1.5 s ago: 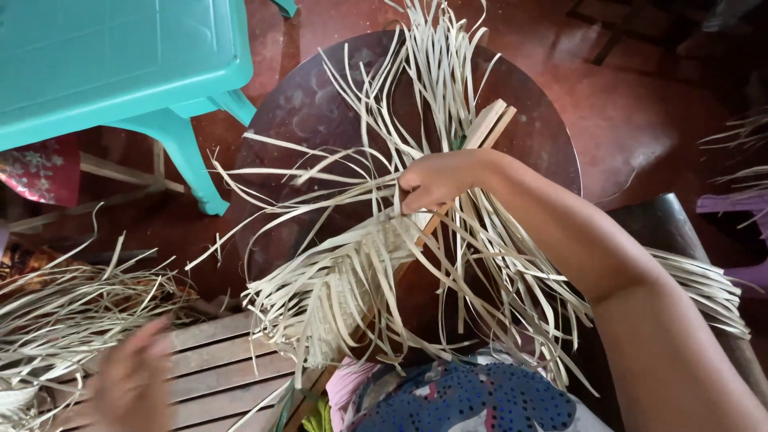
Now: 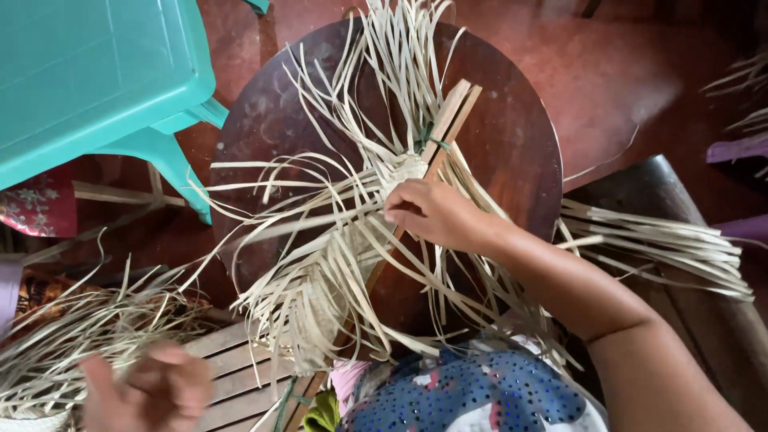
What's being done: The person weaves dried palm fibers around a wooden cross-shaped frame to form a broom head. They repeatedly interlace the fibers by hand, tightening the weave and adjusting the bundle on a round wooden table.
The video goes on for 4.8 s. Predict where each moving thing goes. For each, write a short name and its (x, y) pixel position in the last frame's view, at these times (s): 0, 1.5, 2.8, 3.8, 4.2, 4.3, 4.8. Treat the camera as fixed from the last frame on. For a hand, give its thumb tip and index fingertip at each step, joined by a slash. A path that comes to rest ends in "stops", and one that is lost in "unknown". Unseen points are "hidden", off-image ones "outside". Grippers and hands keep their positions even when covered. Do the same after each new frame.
woven palm fiber bundle: (366, 234) (358, 243) (350, 245) (354, 248) stops
left hand: (108, 359)/(162, 362) (340, 234)/(341, 226) (341, 231)/(340, 235) (346, 226)/(344, 230) (347, 222)/(343, 228) (347, 222)/(343, 228) (347, 229)/(344, 234)
right hand: (390, 213)/(388, 216) (341, 211)/(342, 210) (358, 271)/(352, 272) (355, 193)/(349, 192) (341, 194)/(359, 205) (339, 200)/(365, 215) (360, 212)/(369, 221)

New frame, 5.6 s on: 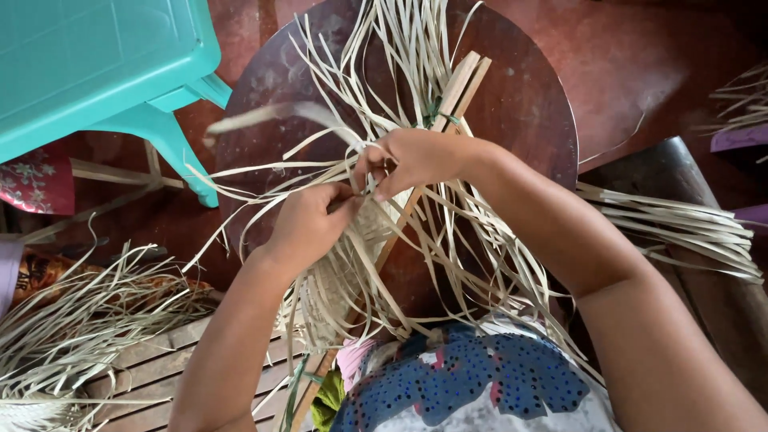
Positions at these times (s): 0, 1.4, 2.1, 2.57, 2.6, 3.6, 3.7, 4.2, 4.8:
left hand: (360, 202)/(362, 208) (355, 196)/(349, 211) (367, 204)/(359, 210) (377, 201)/(343, 221) (378, 200)/(344, 221) (362, 198)/(348, 217) (374, 198)/(355, 216) (371, 196)/(352, 203) (385, 193)/(372, 198)
right hand: (374, 196)/(374, 190) (397, 209)/(400, 205) (383, 148)/(374, 159) (375, 188)/(405, 192) (374, 184)/(403, 188) (403, 234)/(411, 225) (406, 224)/(410, 221) (380, 133)/(378, 145) (382, 223)/(415, 222)

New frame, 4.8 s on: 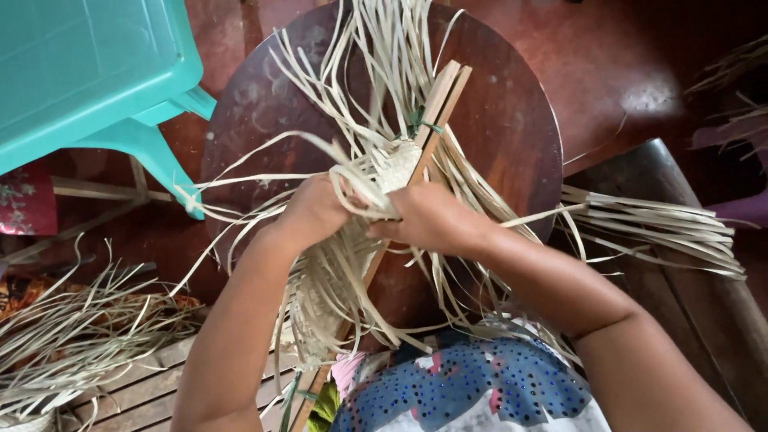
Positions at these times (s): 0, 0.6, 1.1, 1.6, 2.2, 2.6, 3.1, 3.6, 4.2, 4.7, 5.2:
woven palm fiber bundle: (358, 234) (368, 223) (367, 231) (368, 226) (367, 226) (366, 224) (366, 225) (362, 219) (368, 226) (363, 223) (359, 227)
left hand: (371, 202)/(358, 207) (369, 202)/(351, 221) (367, 200)/(353, 215) (373, 203)/(367, 208) (369, 200)/(358, 213) (373, 194)/(357, 201) (285, 64)/(314, 69) (179, 81)/(200, 96) (384, 233)/(375, 205) (345, 222)/(332, 208) (345, 221)/(345, 210)
right hand: (368, 233)/(402, 230) (389, 197)/(397, 202) (363, 125)/(366, 136) (377, 196)/(382, 189) (401, 194)/(390, 181) (388, 247)/(388, 181) (448, 302)/(470, 188) (557, 286)/(540, 235) (431, 186)/(425, 186) (369, 177)/(377, 182) (363, 188)/(377, 186)

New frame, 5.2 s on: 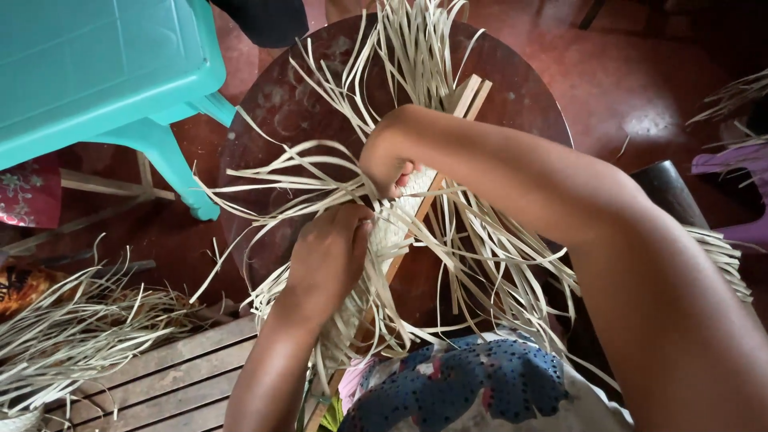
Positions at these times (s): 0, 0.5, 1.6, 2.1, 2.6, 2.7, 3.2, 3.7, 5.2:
left hand: (370, 227)/(370, 217) (371, 225)/(378, 215) (342, 220)/(329, 208) (362, 216)/(365, 206) (361, 222)/(362, 217) (360, 220)/(360, 215) (356, 215)/(351, 214) (362, 217)/(363, 221) (370, 214)/(370, 213)
right hand: (387, 196)/(399, 195) (387, 186)/(406, 204) (405, 198)/(401, 191) (399, 199)/(400, 205) (397, 191)/(396, 191) (394, 186)/(394, 184) (355, 195)/(365, 195) (377, 233)/(390, 231) (389, 240)/(400, 234)

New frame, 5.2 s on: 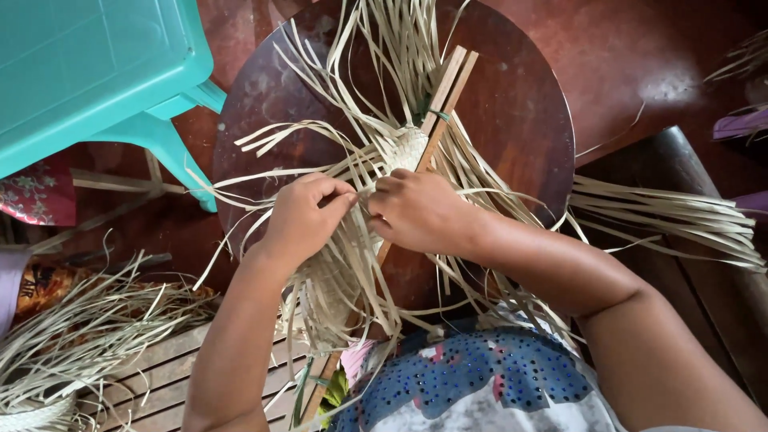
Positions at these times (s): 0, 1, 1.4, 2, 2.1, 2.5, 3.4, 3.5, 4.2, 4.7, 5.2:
woven palm fiber bundle: (358, 221) (368, 218) (359, 224) (364, 219) (364, 221) (371, 216) (362, 221) (366, 219) (372, 217) (376, 211) (375, 210)
left hand: (352, 198)/(351, 197) (354, 199)/(354, 200) (359, 195)/(347, 213) (360, 196)/(356, 206) (362, 195)/(356, 203) (362, 198)/(352, 210) (369, 193)/(359, 208) (374, 191)/(357, 209) (374, 188)/(365, 205) stops
right hand: (371, 224)/(383, 217) (353, 180)/(375, 183) (371, 212)/(370, 206) (375, 211)/(409, 210) (370, 206)/(395, 212) (365, 142)/(365, 162) (376, 210)/(397, 220) (378, 206)/(393, 207) (390, 177)/(394, 194) (386, 124)/(389, 139) (365, 170)/(409, 170)

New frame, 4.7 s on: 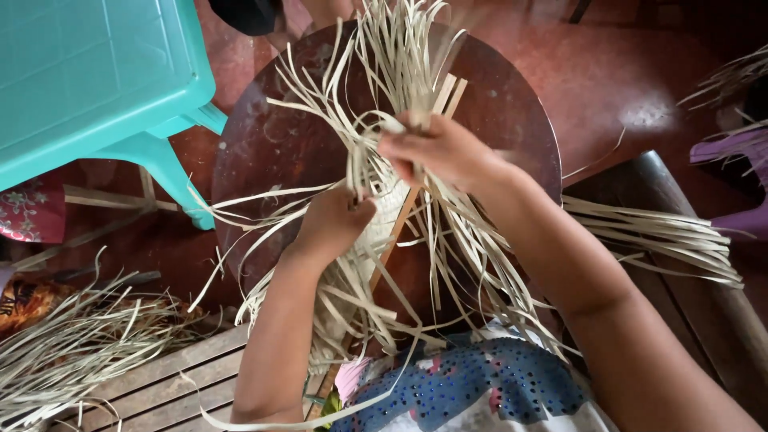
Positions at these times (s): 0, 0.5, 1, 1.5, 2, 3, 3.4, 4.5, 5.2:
left hand: (371, 208)/(364, 221) (374, 206)/(363, 225) (378, 201)/(364, 220) (381, 200)/(370, 211) (383, 195)/(365, 215) (176, 134)/(199, 145) (178, 157)/(242, 202) (390, 208)/(360, 235) (377, 202)/(361, 218)
right hand: (388, 149)/(390, 163) (366, 191)/(408, 192) (393, 206)/(398, 197) (389, 187)/(397, 187) (384, 153)/(408, 166) (591, 247)/(558, 214) (601, 298)/(556, 255) (375, 186)/(384, 179) (383, 192)/(403, 188)

